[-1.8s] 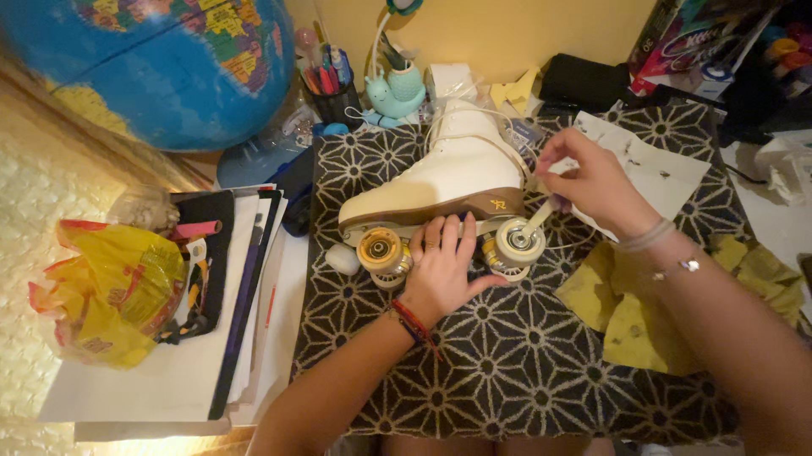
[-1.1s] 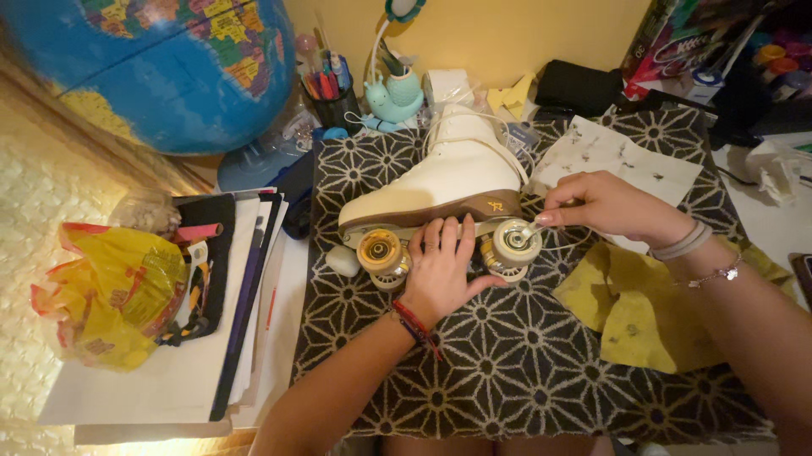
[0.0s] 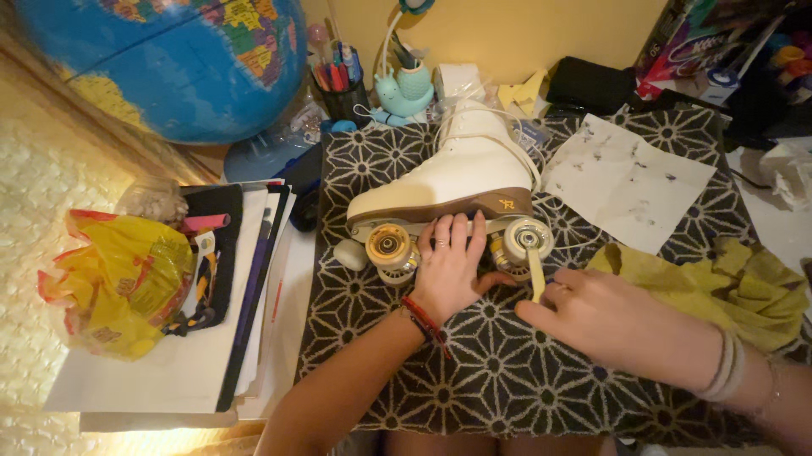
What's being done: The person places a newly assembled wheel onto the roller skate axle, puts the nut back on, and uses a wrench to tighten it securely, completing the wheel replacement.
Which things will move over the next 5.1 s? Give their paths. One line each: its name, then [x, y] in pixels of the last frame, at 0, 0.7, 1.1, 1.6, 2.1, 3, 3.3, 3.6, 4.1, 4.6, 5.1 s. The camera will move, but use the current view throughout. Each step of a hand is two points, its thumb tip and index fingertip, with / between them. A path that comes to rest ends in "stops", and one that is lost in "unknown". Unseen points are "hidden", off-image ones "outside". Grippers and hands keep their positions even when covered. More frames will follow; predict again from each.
silver wrench: [537, 274] [453, 256] [451, 217] [470, 191] [460, 185] [573, 222] [574, 230] [563, 218] [560, 213] [521, 202] [517, 201]
left hand: [513, 277]/[478, 215] [513, 278]/[487, 231] [510, 285]/[481, 226] [511, 282]/[480, 220] [510, 281]/[480, 221] [516, 281]/[478, 214] stops
right hand: [567, 313]/[542, 314] [453, 281]/[452, 248] [444, 239]/[457, 213] [448, 212]/[466, 196] [450, 201]/[467, 197] [592, 208]/[607, 201] [589, 213]/[606, 204] [571, 202]/[578, 191] [564, 170]/[574, 173] [470, 134]/[477, 147] [492, 173]/[503, 161]

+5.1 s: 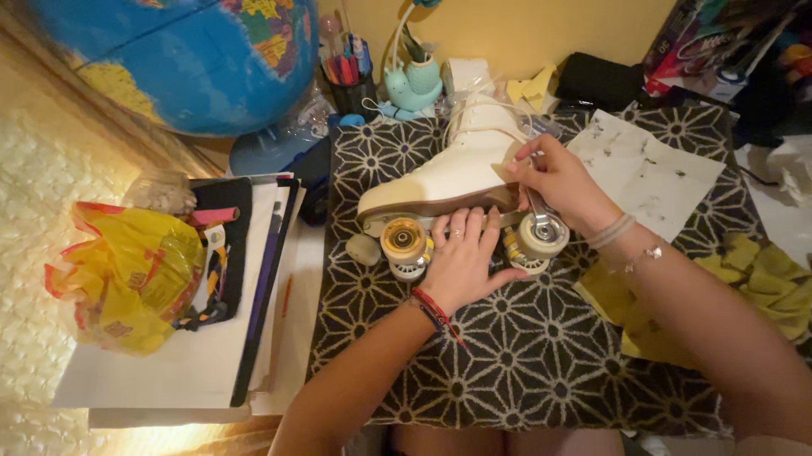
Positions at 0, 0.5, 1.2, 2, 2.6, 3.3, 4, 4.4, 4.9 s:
silver wrench: [533, 198] [581, 205] [658, 309] [584, 231] [611, 196] [557, 198] [537, 194] [538, 195] [547, 196]
right hand: [508, 168]/[518, 157] [545, 215]/[546, 170] [598, 327]/[603, 277] [532, 263]/[554, 211] [649, 151]/[618, 174] [557, 163]/[557, 156] [526, 166]/[527, 167] [528, 166]/[527, 165] [542, 159]/[541, 161]

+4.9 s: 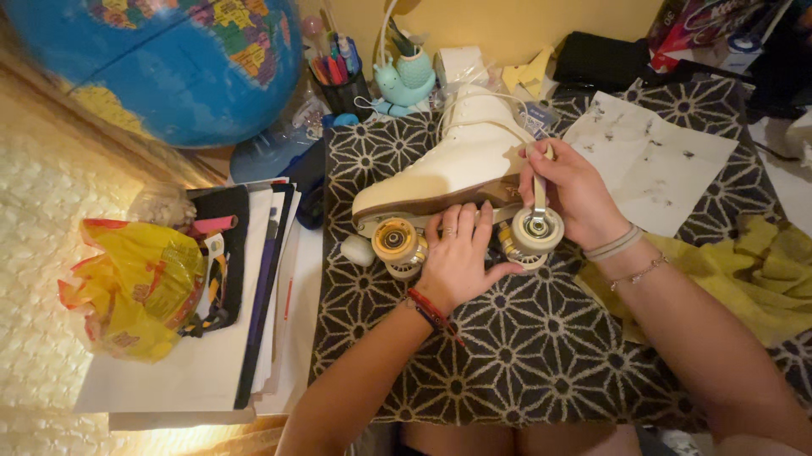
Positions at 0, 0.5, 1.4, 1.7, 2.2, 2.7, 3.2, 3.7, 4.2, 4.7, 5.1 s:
silver wrench: [539, 189] [572, 146] [670, 322] [592, 232] [566, 208] [552, 185] [534, 186] [523, 188] [521, 178] [527, 184] [544, 186]
right hand: [532, 151]/[532, 152] [563, 128]/[565, 120] [633, 342]/[606, 319] [533, 269]/[560, 193] [612, 141]/[582, 163] [556, 133]/[537, 159] [508, 154]/[503, 175] [489, 163]/[492, 189] [503, 132]/[499, 174] [508, 129]/[503, 139] [500, 120]/[491, 123]

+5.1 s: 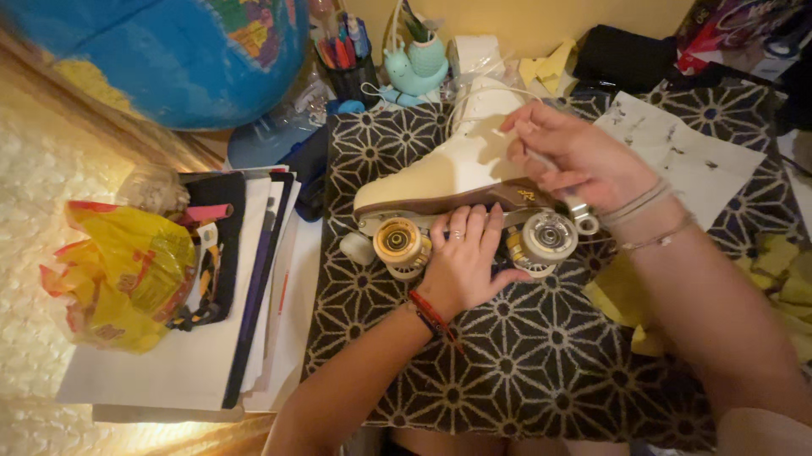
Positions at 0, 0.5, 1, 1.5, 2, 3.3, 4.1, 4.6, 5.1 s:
silver wrench: [563, 193] [627, 249] [706, 321] hidden hidden hidden hidden hidden [653, 248]
white roller skate: [468, 176] [476, 179] [477, 177] [477, 177] [477, 177] [476, 182] [468, 188] [503, 186] [497, 190]
left hand: [531, 280]/[499, 207] [536, 279]/[498, 209] [535, 276]/[498, 207] [530, 278]/[498, 207] [529, 279]/[499, 206] [525, 284]/[501, 215] [420, 269]/[380, 236] [460, 273]/[419, 241] [466, 291]/[413, 248]
right hand: [521, 118]/[511, 120] [574, 230]/[555, 191] [643, 339]/[638, 281] [536, 262]/[555, 209] [557, 270]/[589, 182] [639, 300]/[666, 310] [524, 273]/[553, 213] [576, 264]/[591, 211] [663, 230]/[656, 223]

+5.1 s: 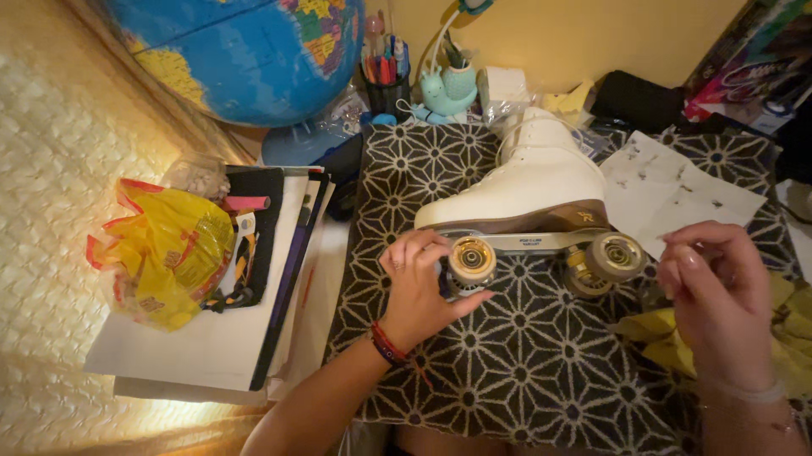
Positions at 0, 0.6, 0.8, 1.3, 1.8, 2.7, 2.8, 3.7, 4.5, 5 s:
silver wrench: [672, 263] hidden hidden hidden hidden [493, 225] [500, 211] [540, 240] [535, 254] [518, 236]
white roller skate: [530, 203] [511, 194] [509, 192] [511, 193] [513, 193] [515, 195] stops
right hand: [682, 248]/[675, 242] [553, 159]/[524, 220] [535, 168]/[511, 226] [493, 190]/[489, 239] [530, 168]/[519, 220] [509, 228]/[489, 215] [507, 221]/[485, 221] [548, 240]/[540, 187] [545, 252]/[556, 231] [525, 222]/[540, 205]

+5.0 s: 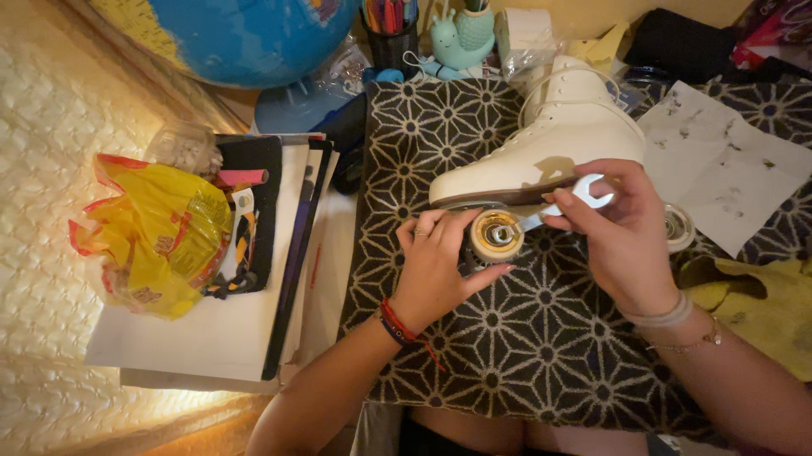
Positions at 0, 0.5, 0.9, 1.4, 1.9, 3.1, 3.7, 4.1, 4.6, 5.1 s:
silver wrench: [553, 210] [527, 206] [528, 206] [523, 207] [499, 206] [507, 276] [546, 234] [532, 203] [503, 189] [479, 210]
left hand: [511, 272]/[480, 216] [507, 270]/[477, 210] [487, 265]/[441, 206] [471, 256]/[441, 203] [469, 255]/[442, 207] [471, 255]/[432, 218] stops
right hand: [563, 194]/[581, 174] [532, 188]/[537, 164] [535, 182]/[546, 161] [510, 179]/[547, 170] [463, 148]/[515, 148] [466, 329]/[492, 321] [590, 245]/[566, 262] [573, 174]/[547, 202] [490, 190]/[521, 180] [447, 196]/[489, 175]

